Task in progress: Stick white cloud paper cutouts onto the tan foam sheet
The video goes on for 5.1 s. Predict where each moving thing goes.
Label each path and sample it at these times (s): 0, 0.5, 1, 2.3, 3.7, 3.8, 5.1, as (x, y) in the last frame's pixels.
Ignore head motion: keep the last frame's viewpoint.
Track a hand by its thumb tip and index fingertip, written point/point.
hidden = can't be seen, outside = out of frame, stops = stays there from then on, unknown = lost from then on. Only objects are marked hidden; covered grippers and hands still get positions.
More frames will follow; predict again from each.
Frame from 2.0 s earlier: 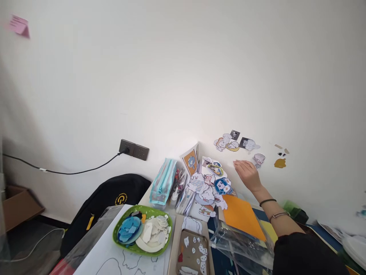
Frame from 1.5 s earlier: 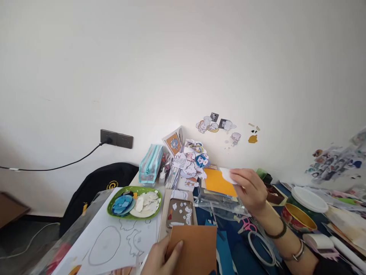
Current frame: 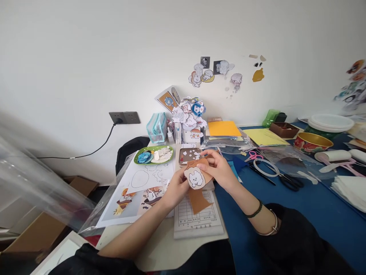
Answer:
tan foam sheet: (198, 189) (199, 191) (198, 191) (198, 191) (194, 185) (194, 185) (194, 181)
bear drawing card: (198, 177) (199, 178) (199, 177) (200, 177) (197, 168) (197, 168) (200, 161)
left hand: (198, 175)/(203, 166) (198, 174)/(203, 168) (198, 175)/(203, 170) (196, 174)/(202, 168) (192, 165)/(196, 165) stops
right hand: (198, 165)/(201, 156) (199, 165)/(200, 157) (198, 165)/(200, 158) (199, 164)/(199, 157) (204, 156)/(196, 159) (203, 156)/(196, 159) (211, 151)/(202, 151)

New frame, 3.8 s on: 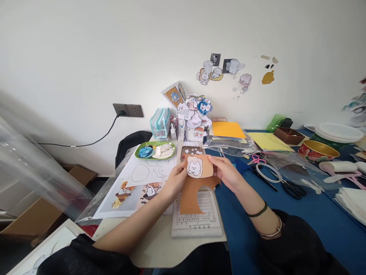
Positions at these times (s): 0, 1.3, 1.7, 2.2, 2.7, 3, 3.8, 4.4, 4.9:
tan foam sheet: (196, 184) (196, 180) (196, 180) (195, 183) (195, 183) (197, 179) (197, 187) (200, 185) (203, 188)
bear drawing card: (200, 167) (204, 160) (204, 161) (202, 166) (200, 167) (209, 155) (202, 171) (239, 129) (236, 143)
left hand: (195, 163)/(199, 163) (194, 162)/(197, 163) (192, 161)/(197, 161) (190, 159)/(197, 160) (188, 159)/(193, 159) (188, 160)/(196, 161) (192, 162)/(198, 161) stops
right hand: (207, 155)/(199, 158) (216, 151)/(206, 150) (216, 152)/(206, 152) (208, 158)/(203, 159) (206, 159)/(204, 161) (217, 151)/(215, 154) (209, 159)/(209, 168) (246, 127)/(247, 134) (239, 138)/(241, 142)

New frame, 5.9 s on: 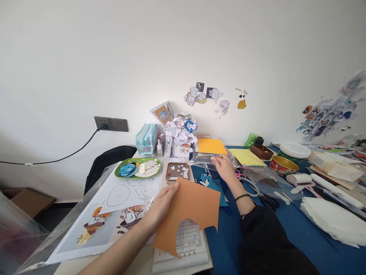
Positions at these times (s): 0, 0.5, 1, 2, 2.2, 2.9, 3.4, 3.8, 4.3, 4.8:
tan foam sheet: (190, 209) (196, 220) (204, 224) (251, 184) (249, 183) (187, 206) stops
left hand: (180, 182)/(185, 186) (186, 190)/(193, 198) (195, 201)/(199, 205) (186, 204)/(196, 196) (186, 204)/(194, 199) (170, 179)/(174, 182) (171, 166)/(173, 167) (173, 167)/(171, 164) (176, 162)/(173, 159) (174, 162)/(172, 161)
right hand: (214, 158)/(211, 162) (204, 192)/(207, 197) (205, 200)/(208, 202) (226, 163)/(224, 169) (226, 164)/(224, 170) (191, 185)/(189, 187) (204, 171)/(202, 177) (207, 170)/(204, 176) stops

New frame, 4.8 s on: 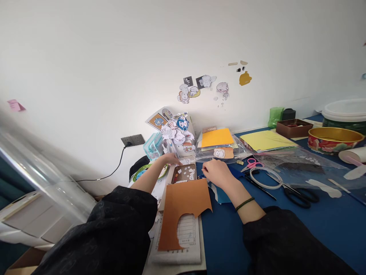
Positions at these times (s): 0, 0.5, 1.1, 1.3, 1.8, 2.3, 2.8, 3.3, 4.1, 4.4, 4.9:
stack of white cloud cutouts: (185, 161) (183, 160) (175, 157) (178, 170) (182, 173) (180, 176) stops
small white cloud cutout: hidden hidden hidden hidden hidden hidden hidden (224, 144) (220, 154) stops
left hand: (180, 162)/(179, 161) (181, 160)/(180, 159) (176, 160)/(173, 159) (178, 173)/(176, 171) (175, 182)/(178, 180) stops
right hand: (206, 168)/(206, 174) (206, 169)/(207, 175) (194, 166)/(195, 168) (183, 173)/(187, 171) (183, 174)/(191, 178) (183, 176)/(190, 181) (185, 174)/(188, 179) (223, 147)/(226, 150) (225, 154)/(225, 153) (218, 159)/(217, 149) (219, 158)/(219, 148)

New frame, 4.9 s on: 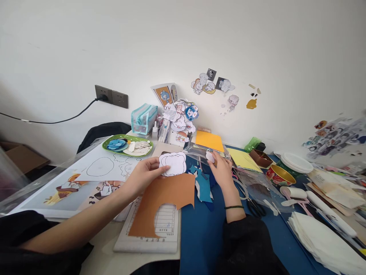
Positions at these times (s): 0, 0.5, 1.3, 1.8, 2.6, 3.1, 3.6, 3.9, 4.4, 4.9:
stack of white cloud cutouts: (173, 163) (173, 164) (173, 165) (171, 161) (173, 164) (139, 139) (136, 141) (154, 150) (163, 154) (164, 156)
small white cloud cutout: (210, 157) (210, 155) (210, 156) (209, 150) (181, 146) (167, 144) (163, 138) hidden hidden hidden
small white cloud cutout: hidden hidden hidden hidden hidden hidden hidden hidden (209, 148) (216, 157)
left hand: (172, 167)/(171, 165) (172, 167)/(170, 167) (172, 168)/(170, 168) (171, 165)/(173, 160) (170, 166)/(173, 163) (139, 142)/(143, 141) (135, 142)/(138, 141) (154, 151)/(156, 149) (164, 156)/(164, 155) (164, 157)/(164, 156)
right hand: (210, 160)/(212, 151) (211, 158)/(211, 159) (211, 158)/(211, 163) (209, 158)/(209, 158) (181, 169)/(177, 173) (174, 148)/(176, 156) (161, 134)/(166, 136) (159, 148)/(167, 153) (210, 151)/(209, 153) (218, 158)/(218, 161)

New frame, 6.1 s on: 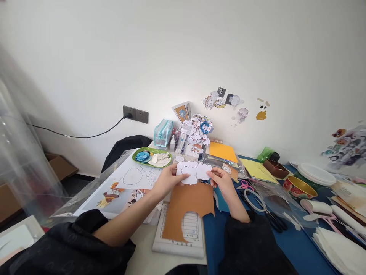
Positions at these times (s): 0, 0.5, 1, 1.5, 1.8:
small white cloud cutout: (204, 171) (192, 183) (194, 179) (205, 164) (206, 163)
right hand: (207, 171)/(208, 174) (196, 183)/(199, 187) (198, 178)/(198, 181) (210, 168)/(207, 170) (210, 167)/(207, 168)

